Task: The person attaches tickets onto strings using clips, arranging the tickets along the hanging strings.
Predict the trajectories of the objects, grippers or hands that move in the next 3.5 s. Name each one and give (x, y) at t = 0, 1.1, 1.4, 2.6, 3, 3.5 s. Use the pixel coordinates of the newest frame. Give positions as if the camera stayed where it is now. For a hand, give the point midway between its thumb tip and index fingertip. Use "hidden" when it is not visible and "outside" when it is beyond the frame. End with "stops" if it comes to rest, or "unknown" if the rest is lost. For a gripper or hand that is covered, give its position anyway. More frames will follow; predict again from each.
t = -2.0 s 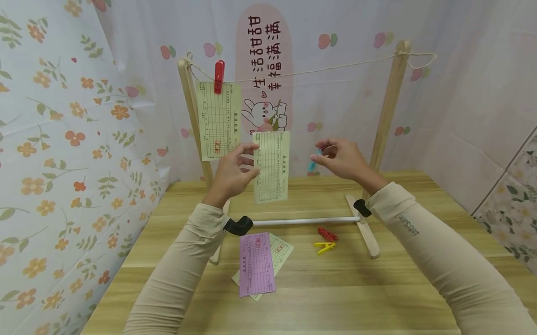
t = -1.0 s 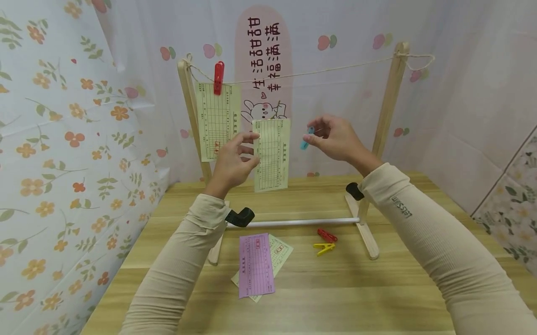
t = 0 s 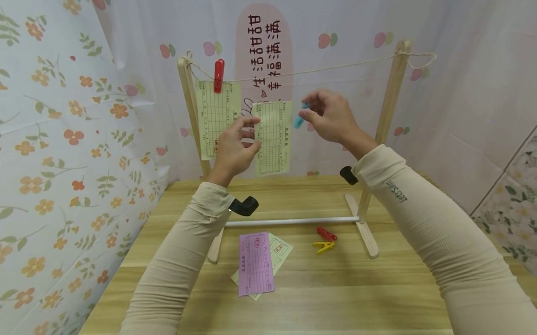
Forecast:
pale green ticket: (273, 138) (272, 125) (272, 121) stops
light blue clip: (301, 116) (297, 95) (291, 89) (270, 64) (266, 68) (264, 75)
left hand: (262, 131) (260, 119) (260, 116) (259, 109) stops
right hand: (305, 107) (301, 84) (295, 76) (273, 45) (266, 51) (263, 59)

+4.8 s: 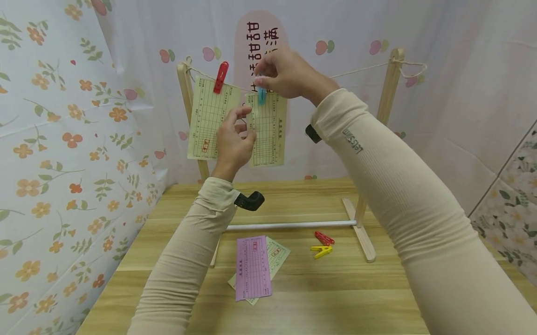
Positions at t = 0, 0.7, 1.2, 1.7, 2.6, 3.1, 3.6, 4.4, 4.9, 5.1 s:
left hand: (255, 120) (258, 120) (253, 120) (243, 137) (255, 211) (256, 253) (253, 262) (252, 263) (254, 258) (254, 257)
right hand: (257, 80) (276, 67) (301, 76) (317, 109) (324, 190) (318, 240) (322, 257) stops

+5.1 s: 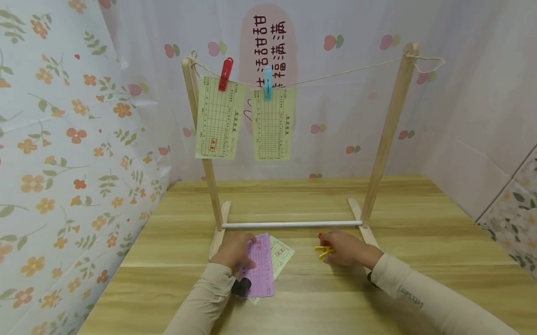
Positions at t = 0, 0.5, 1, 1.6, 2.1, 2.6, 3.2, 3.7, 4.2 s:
purple ticket: (258, 265) (256, 265) (257, 260) (259, 259) (264, 250) (266, 244) (269, 239) (273, 232) (279, 223)
yellow clip: (324, 250) (325, 252) (327, 253) (325, 250) (325, 243) (324, 233) (323, 225) (325, 220) (326, 211)
left hand: (257, 256) (257, 255) (256, 252) (258, 246) (262, 241) (263, 236) (266, 229) (271, 223) (277, 215)
right hand: (326, 256) (329, 255) (329, 256) (329, 254) (329, 249) (328, 238) (325, 226) (327, 224) (328, 217)

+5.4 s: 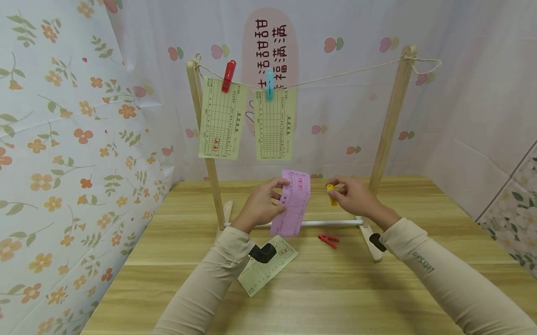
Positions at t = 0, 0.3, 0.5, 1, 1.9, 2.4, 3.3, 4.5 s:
purple ticket: (292, 203) (297, 198) (299, 195) (305, 188) (311, 169) (313, 160) (319, 144) (318, 129)
yellow clip: (331, 193) (334, 189) (335, 187) (337, 179) (343, 166) (343, 159) (343, 141) (345, 114)
left hand: (290, 196) (295, 192) (298, 189) (302, 182) (307, 163) (308, 155) (311, 142) (310, 130)
right hand: (331, 191) (333, 186) (334, 185) (337, 176) (343, 161) (341, 151) (343, 132) (347, 104)

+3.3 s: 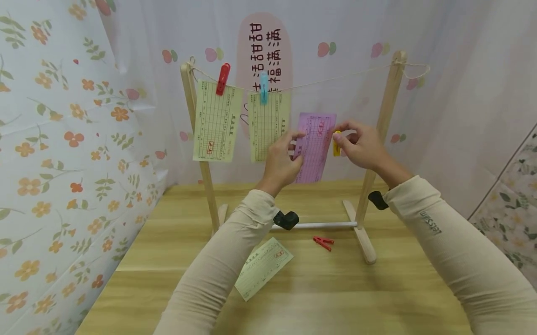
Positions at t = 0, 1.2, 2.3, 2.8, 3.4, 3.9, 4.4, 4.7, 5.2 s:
purple ticket: (313, 147) (312, 131) (314, 122) (315, 121) (314, 122) (313, 125) stops
yellow clip: (336, 143) (338, 117) (325, 76) (319, 70) (313, 80) (313, 89) stops
left hand: (305, 145) (304, 132) (307, 122) stops
right hand: (336, 134) (340, 107) (334, 65) (325, 58) (318, 67) (318, 76) (313, 74) (316, 62) (332, 54)

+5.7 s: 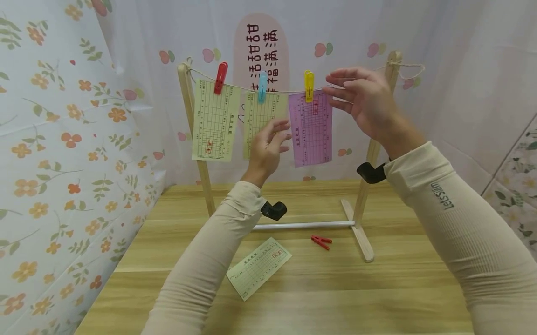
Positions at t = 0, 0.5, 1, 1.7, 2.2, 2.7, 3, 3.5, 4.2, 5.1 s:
pale green ticket with red stamp: (259, 268) (259, 268) (259, 268) (259, 268) (261, 267) (261, 266) (261, 264) (260, 260) (267, 249) (280, 230)
red clip: (321, 242) (321, 242) (321, 242) (321, 242) (321, 242) (320, 240) (320, 241) (322, 242) (327, 236) (335, 229)
left hand: (290, 125) (283, 152) (281, 190) (272, 229) (268, 251) (267, 256) (265, 256) (266, 248) (270, 229) (287, 218)
right hand: (340, 77) (342, 119) (334, 168) (333, 216) (330, 239) (326, 248) (327, 252) (329, 249) (332, 243) (337, 225)

